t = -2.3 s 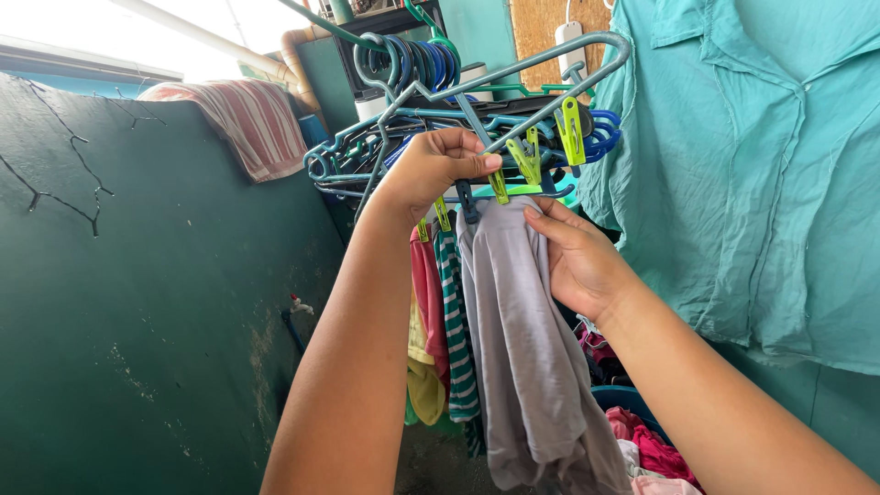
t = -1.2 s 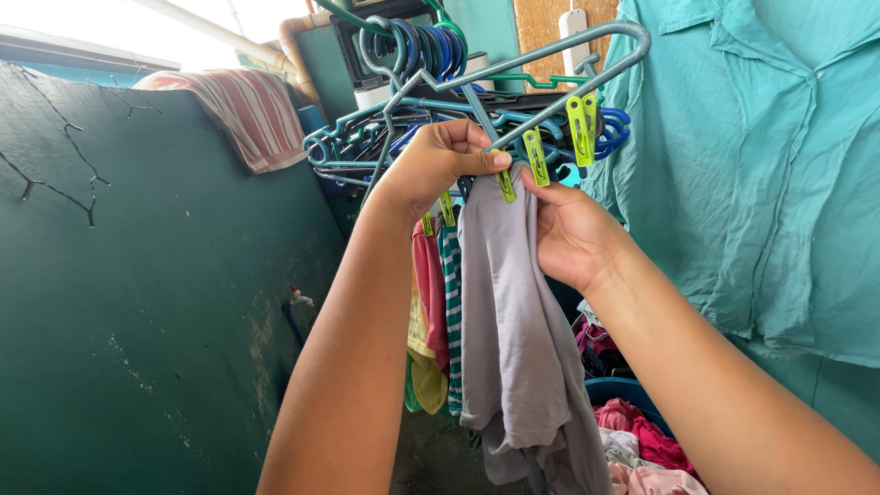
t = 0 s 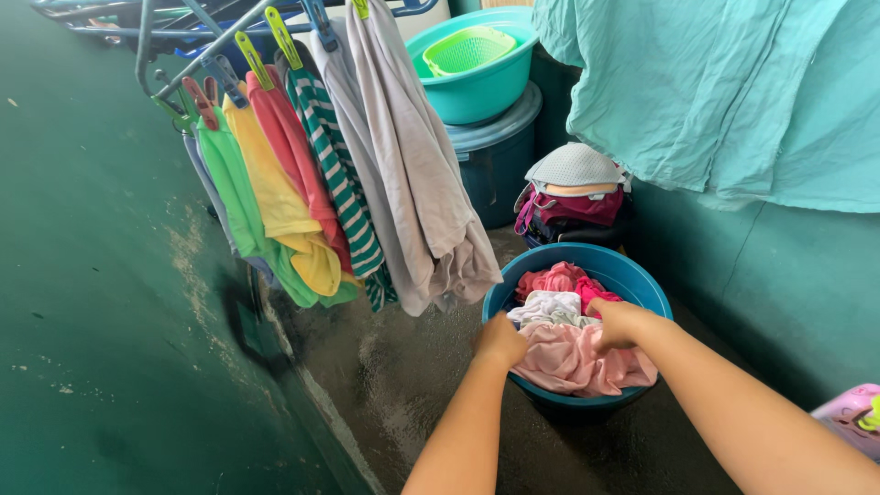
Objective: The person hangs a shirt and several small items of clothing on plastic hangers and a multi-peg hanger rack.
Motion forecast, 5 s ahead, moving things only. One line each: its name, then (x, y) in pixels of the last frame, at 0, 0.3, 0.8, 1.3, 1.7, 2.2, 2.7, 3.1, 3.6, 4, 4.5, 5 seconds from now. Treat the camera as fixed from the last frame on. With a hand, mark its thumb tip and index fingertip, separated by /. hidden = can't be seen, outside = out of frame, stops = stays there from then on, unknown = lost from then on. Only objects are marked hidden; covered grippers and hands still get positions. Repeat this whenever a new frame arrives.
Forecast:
olive-grey underwear: (583, 325) (590, 325) (591, 292) (597, 253) (585, 216) (549, 257) (552, 235) (537, 324) (582, 284) (549, 303) (609, 291) (562, 289)
light pink underwear: (577, 362) (583, 360) (590, 367) (594, 373) (612, 363) (556, 348) (522, 354) (476, 278) (488, 384) (518, 362) (475, 392) (495, 383)
left hand: (529, 336)/(512, 329) (536, 352)/(527, 339) (563, 310)/(550, 313) (569, 283)/(553, 251) (583, 223)/(565, 177) (509, 186)/(517, 203) (467, 205)/(499, 201) (498, 210)/(517, 211) (482, 295)/(461, 284) (555, 243)/(539, 244) (484, 276)/(454, 286) (482, 247)/(474, 246)
right hand: (602, 355)/(593, 314) (603, 345)/(593, 334) (590, 241)/(589, 248) (604, 167)/(580, 147) (603, 160)/(571, 118) (578, 247)/(576, 216) (612, 207)/(576, 207) (592, 277)/(575, 269) (688, 159)/(673, 164) (584, 266)/(557, 245) (733, 127)/(721, 135) (638, 244)/(626, 233)

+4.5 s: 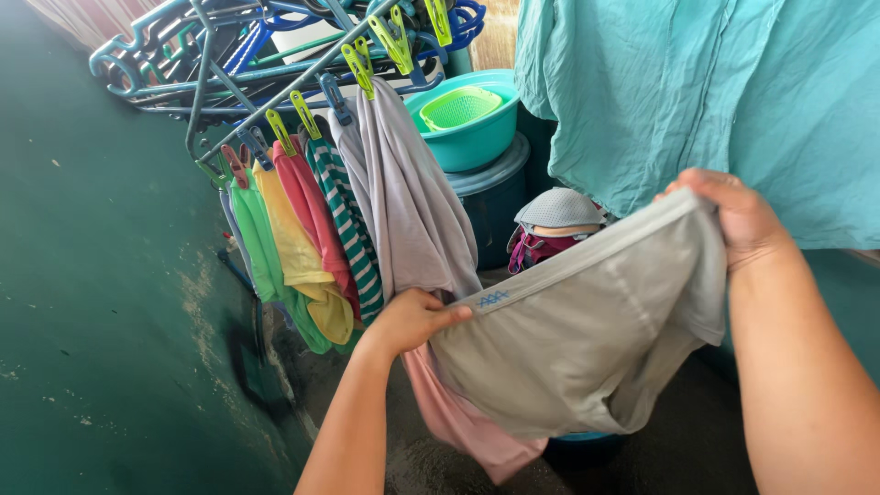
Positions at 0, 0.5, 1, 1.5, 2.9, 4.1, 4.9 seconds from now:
blue-grey hanger with pegs: (239, 94) (239, 94) (239, 94) (239, 94) (287, 31) (294, 31) (277, 50)
olive-grey underwear: (584, 330) (542, 329) (547, 333) (545, 304) (477, 194) (463, 185) (416, 144)
light pink underwear: (461, 426) (476, 415) (472, 424) (454, 402) (420, 233) (407, 241) (409, 248)
left hand: (470, 316)/(444, 325) (466, 289)/(460, 287) (464, 302)/(447, 307) (443, 268)/(424, 286) (408, 40)/outside (413, 59)/(416, 46) outside
right hand: (681, 185)/(673, 192) (612, 286)/(603, 276) (613, 252)/(597, 258) (666, 202)/(643, 217) (457, 72)/(459, 64) (452, 87)/(444, 73) (467, 84)/(463, 86)

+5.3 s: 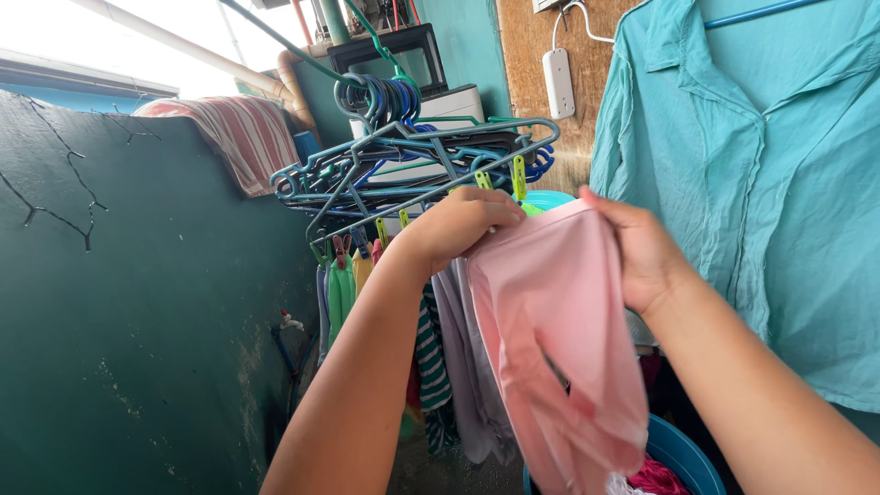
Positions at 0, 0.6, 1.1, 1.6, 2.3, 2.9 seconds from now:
light pink underwear: (561, 337) (578, 333) (564, 324) (567, 323) (558, 318) (565, 323)
left hand: (511, 220)/(521, 222) (495, 174)/(487, 157) (526, 178)/(524, 148) (524, 178)/(520, 157) (529, 172)/(524, 153) (521, 183)/(514, 155)
right hand: (586, 189)/(557, 211) (570, 212)/(557, 210) (551, 215)/(542, 205) (555, 213)/(550, 206) (552, 172)/(532, 175) (551, 204)/(532, 197)

